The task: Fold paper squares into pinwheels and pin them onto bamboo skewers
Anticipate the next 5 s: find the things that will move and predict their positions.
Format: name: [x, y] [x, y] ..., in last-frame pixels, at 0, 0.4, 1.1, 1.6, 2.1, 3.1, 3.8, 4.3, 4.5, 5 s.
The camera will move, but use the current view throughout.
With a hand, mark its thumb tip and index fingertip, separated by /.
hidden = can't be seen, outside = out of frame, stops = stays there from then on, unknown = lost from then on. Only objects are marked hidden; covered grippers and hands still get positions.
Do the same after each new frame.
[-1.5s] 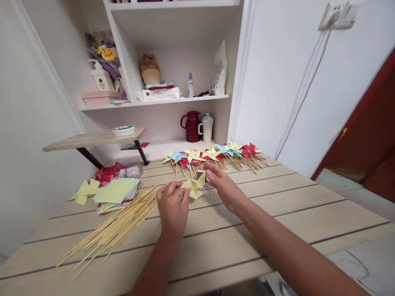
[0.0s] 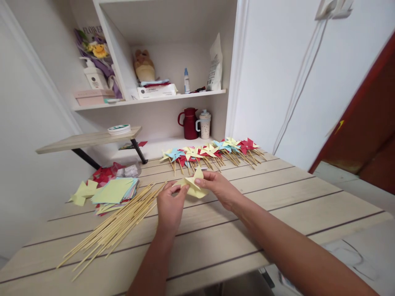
left hand: [187, 186]/[189, 187] [188, 187]/[189, 189] [186, 187]/[188, 192] [188, 190]/[191, 195] [174, 179]/[164, 168] [194, 187]/[193, 187] [192, 190]/[191, 193] [192, 189]/[191, 194] [190, 188]/[189, 192] [192, 190]/[190, 195]
right hand: [194, 183]/[192, 182] [193, 185]/[191, 183] [197, 180]/[195, 167] [192, 190]/[196, 191] [196, 178]/[202, 182] [192, 184]/[197, 187] [193, 183]/[194, 180] [193, 183]/[195, 179] [197, 179]/[196, 163] [193, 183]/[193, 185]

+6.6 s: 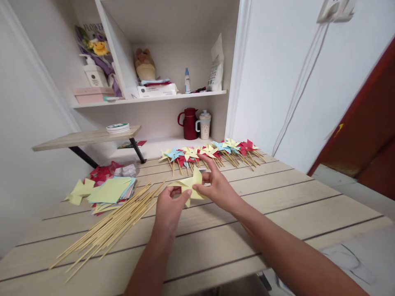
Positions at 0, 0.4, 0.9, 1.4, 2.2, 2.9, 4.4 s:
yellow paper pinwheel: [191, 186] [191, 186] [181, 187] [177, 186] [170, 180] [172, 182] [173, 182]
left hand: [192, 190]/[188, 187] [191, 191]/[188, 192] [183, 188]/[180, 190] [177, 187]/[174, 189] [172, 182]/[171, 183] [175, 183]/[173, 184] [176, 184]/[175, 184]
right hand: [195, 187]/[198, 155] [195, 188]/[196, 157] [200, 174]/[203, 154] [215, 162]/[212, 164] [205, 195]/[206, 194] [205, 198]/[204, 196] [207, 198]/[209, 197]

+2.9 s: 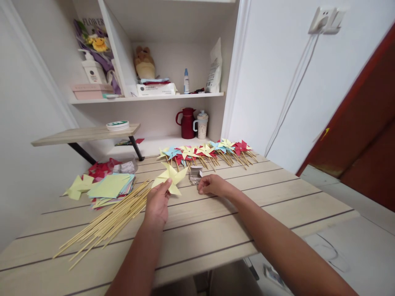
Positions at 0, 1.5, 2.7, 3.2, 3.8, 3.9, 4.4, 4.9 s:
small metal pin: [201, 193] [201, 193] [201, 193] [201, 193] [201, 193] [201, 193] [201, 193] [193, 200]
right hand: [201, 194]/[200, 192] [203, 194]/[204, 193] [205, 186]/[203, 186] [202, 193]/[202, 195] [203, 196]/[202, 195] [202, 194]/[202, 195] [200, 188]/[203, 194] [200, 199]/[203, 200]

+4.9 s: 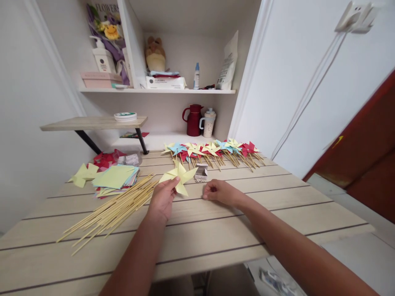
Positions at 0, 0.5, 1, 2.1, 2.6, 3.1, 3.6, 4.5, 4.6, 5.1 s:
small metal pin: [203, 197] hidden hidden hidden [210, 196] [210, 196] [210, 196] [205, 181] [198, 182] [187, 179]
right hand: [204, 197]/[207, 198] [211, 195]/[207, 197] [210, 194]/[207, 193] [214, 193]/[211, 194] [214, 195]/[211, 195] [213, 196]/[211, 196] [213, 196]/[212, 196] [205, 181]/[207, 182] [198, 180]/[200, 183] [190, 177]/[189, 179]

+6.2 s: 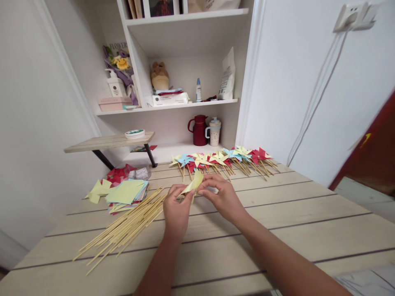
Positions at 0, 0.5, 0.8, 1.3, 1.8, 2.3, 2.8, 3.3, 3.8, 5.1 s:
yellow paper pinwheel: [193, 183] [194, 185] [194, 185] [195, 184] [195, 184] [195, 183] [193, 182] [189, 183] [185, 188] [202, 192]
left hand: [194, 190]/[193, 190] [195, 191]/[195, 190] [195, 190]/[196, 190] [194, 190]/[195, 188] [193, 189]/[194, 188] [193, 190]/[193, 187] [195, 188]/[191, 183] [192, 187]/[191, 187] [188, 190]/[186, 192] [200, 192]/[201, 194]
right hand: [199, 190]/[199, 193] [199, 191]/[199, 193] [199, 190]/[200, 192] [199, 189]/[201, 190] [200, 188]/[205, 176] [199, 189]/[201, 181] [201, 187]/[202, 188] [203, 185]/[204, 187] [214, 203]/[212, 206] [204, 192]/[209, 195]

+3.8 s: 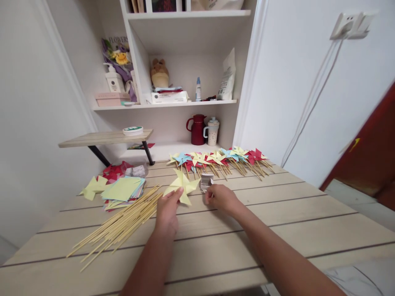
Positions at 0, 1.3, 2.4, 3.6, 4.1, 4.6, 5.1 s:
yellow paper pinwheel: [183, 186] [199, 190] [181, 185] [190, 185] [192, 184] [193, 185] [197, 186]
left hand: [185, 188]/[183, 190] [197, 190]/[199, 192] [184, 186]/[182, 187] [190, 187]/[187, 188] [191, 187]/[188, 188] [193, 187]/[190, 188] [197, 188]/[194, 189]
right hand: [211, 201]/[209, 204] [201, 190]/[206, 193] [199, 187]/[200, 191] [196, 190]/[198, 196] [196, 190]/[200, 196] [196, 188]/[199, 191] [203, 182]/[200, 178]

